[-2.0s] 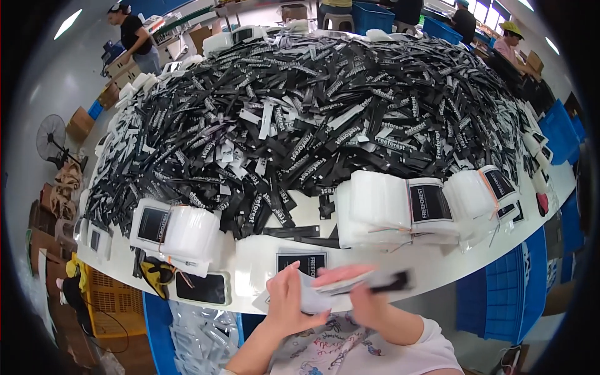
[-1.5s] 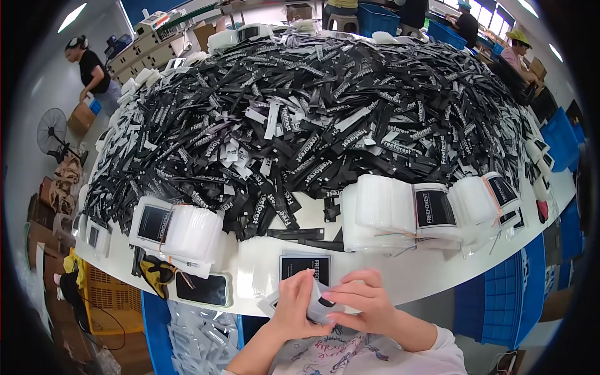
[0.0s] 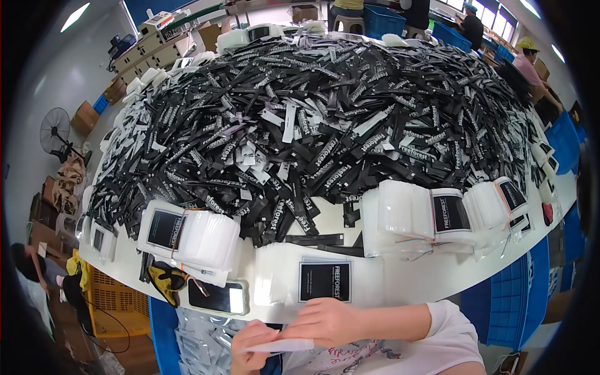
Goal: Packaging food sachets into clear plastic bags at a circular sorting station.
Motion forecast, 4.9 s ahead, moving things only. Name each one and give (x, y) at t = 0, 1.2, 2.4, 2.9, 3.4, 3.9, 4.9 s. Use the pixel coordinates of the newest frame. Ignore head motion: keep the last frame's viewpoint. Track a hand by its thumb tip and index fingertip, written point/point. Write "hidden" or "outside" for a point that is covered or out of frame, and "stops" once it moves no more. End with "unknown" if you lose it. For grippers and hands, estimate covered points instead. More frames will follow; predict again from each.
clear plastic bag with black label: (333, 281) (347, 282) (330, 301) (329, 316) (329, 301) (323, 303) (273, 333)
black sachet strips: hidden hidden (379, 311) (373, 315) (388, 290) hidden hidden
left hand: (270, 347)/(274, 333) (331, 306)/(331, 280) (372, 323)/(377, 287) (358, 327)/(356, 289) (365, 319)/(335, 271) (361, 325)/(334, 276) (247, 342)/(252, 329)
right hand: (300, 340)/(285, 333) (375, 134)/(379, 131) (366, 310)/(369, 298) (355, 322)/(357, 311) (379, 293)/(358, 292) (351, 324)/(349, 311) (336, 239)/(322, 233)

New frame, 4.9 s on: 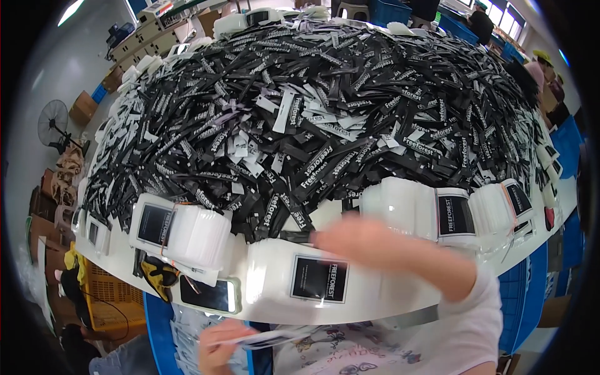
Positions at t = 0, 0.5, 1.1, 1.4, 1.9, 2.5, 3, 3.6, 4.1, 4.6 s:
clear plastic bag with black label: (327, 280) (327, 280) (331, 283) (333, 285) (330, 286) (343, 300) (314, 321) (329, 321) (329, 312) (319, 311)
black sachet strips: hidden hidden hidden hidden (430, 291) (381, 301) (352, 316) (355, 316) (383, 295) (335, 313)
left hand: (241, 343)/(247, 328) (284, 346)/(285, 327) (333, 313)/(343, 288) (328, 305)/(339, 286) (328, 311)/(349, 296) (362, 326)/(362, 300) (339, 333)/(329, 290) (338, 332)/(339, 299) (347, 326)/(323, 286) (345, 333)/(321, 284)
right hand: (338, 240)/(323, 233) (355, 134)/(346, 113) (358, 138)/(359, 104) (350, 183)/(343, 174) (425, 284)/(432, 280) (365, 301)/(373, 296) (335, 325)/(337, 314) (334, 323)/(339, 312) (393, 292)/(375, 292) (341, 330)/(342, 311)

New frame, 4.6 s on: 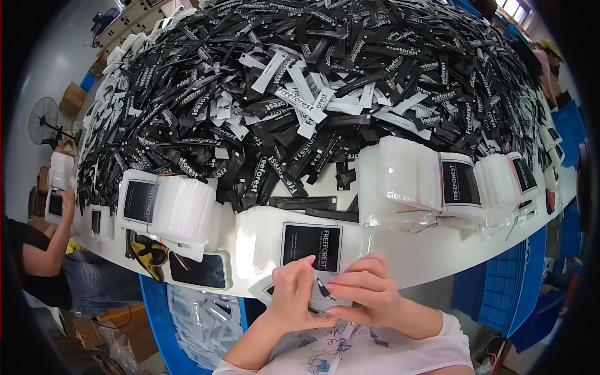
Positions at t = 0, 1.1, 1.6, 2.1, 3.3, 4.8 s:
clear plastic bag with black label: (302, 292) (322, 290) (275, 329) hidden hidden hidden
clear plastic bag with black label: (320, 247) (320, 247) (320, 247) (320, 247) (323, 249) (308, 309)
black sachet strips: hidden hidden hidden hidden (407, 268) (355, 319)
left hand: (337, 310)/(306, 258) (321, 289)/(307, 255) (245, 313)/(247, 305) (234, 324)/(216, 299) (329, 284)/(333, 255) (335, 324)/(346, 299)
right hand: (332, 309)/(331, 288) (339, 283)/(340, 266) (279, 313)/(265, 307) (347, 127)/(338, 117) (404, 263)/(400, 269) (340, 324)/(339, 312)

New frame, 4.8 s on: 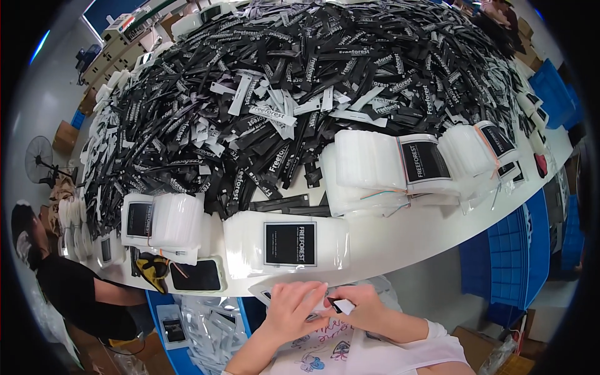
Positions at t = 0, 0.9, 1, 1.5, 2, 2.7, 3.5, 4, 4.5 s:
clear plastic bag with black label: (292, 298) (305, 292) (305, 292) (302, 288) (309, 286) (313, 285) hidden hidden hidden
black sachet strips: (341, 306) (353, 286) (358, 281) (331, 281) hidden hidden hidden hidden hidden
left hand: (323, 313)/(325, 284) (329, 304)/(325, 268) (329, 306)/(321, 268) (346, 309)/(300, 261) (324, 304)/(302, 250) (316, 296)/(313, 272) (240, 335)/(224, 303) (266, 318)/(261, 294) (335, 279)/(331, 265)
right hand: (327, 312)/(325, 300) (328, 295)/(345, 285) (333, 291)/(349, 282) (322, 297)/(307, 272) (335, 298)/(329, 288) (331, 280)/(327, 270) (273, 195)/(263, 188) (294, 109)/(293, 99) (337, 252)/(340, 247)

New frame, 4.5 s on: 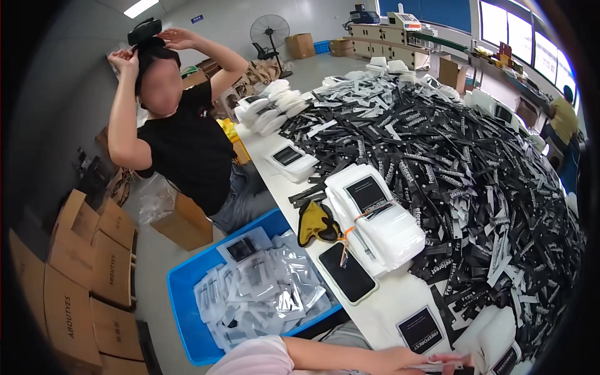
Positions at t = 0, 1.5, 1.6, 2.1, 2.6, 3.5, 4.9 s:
clear plastic bag with black label: (424, 337) (415, 349) (412, 348) (403, 355) (405, 352) (408, 357) (427, 364)
black sachet strips: (462, 370) hidden hidden outside (443, 373) (444, 371) hidden
left hand: outside/(420, 367) outside/(450, 364) outside/(447, 365) outside/(438, 355) (405, 374)/(435, 336) outside/(438, 346) (423, 362)/(439, 318)
right hand: (444, 366)/(447, 364) (419, 371)/(426, 367) (421, 370)/(429, 367) outside/(415, 374) outside/(449, 358) (436, 372)/(442, 357) (438, 360)/(444, 357)

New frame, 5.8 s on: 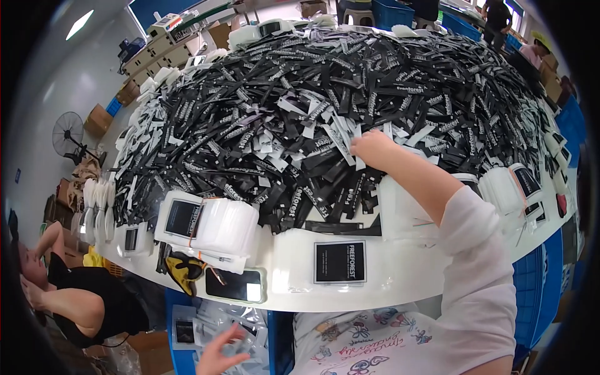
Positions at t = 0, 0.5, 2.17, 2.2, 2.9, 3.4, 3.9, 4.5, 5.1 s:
clear plastic bag with black label: (348, 262) (348, 262) (349, 278) (344, 284) (324, 298) (334, 312) (336, 302) (330, 304) (346, 305)
black sachet strips: hidden (330, 185) (401, 280) (395, 288) (373, 298) (372, 309) (410, 280) hidden hidden
left hand: (244, 353)/(233, 327) (273, 355)/(270, 318) (365, 314)/(362, 294) (366, 313)/(360, 289) (363, 316)/(354, 276) (351, 324)/(352, 284) (370, 314)/(353, 274) (368, 317)/(355, 274) (356, 317)/(346, 275)
right hand: (369, 156)/(362, 152) (338, 190)/(336, 185) (375, 289)/(385, 279) (374, 290)/(385, 279) (354, 304)/(356, 292) (353, 322)/(358, 307) (418, 282)/(397, 282) (367, 317)/(365, 299) (364, 315)/(362, 305)

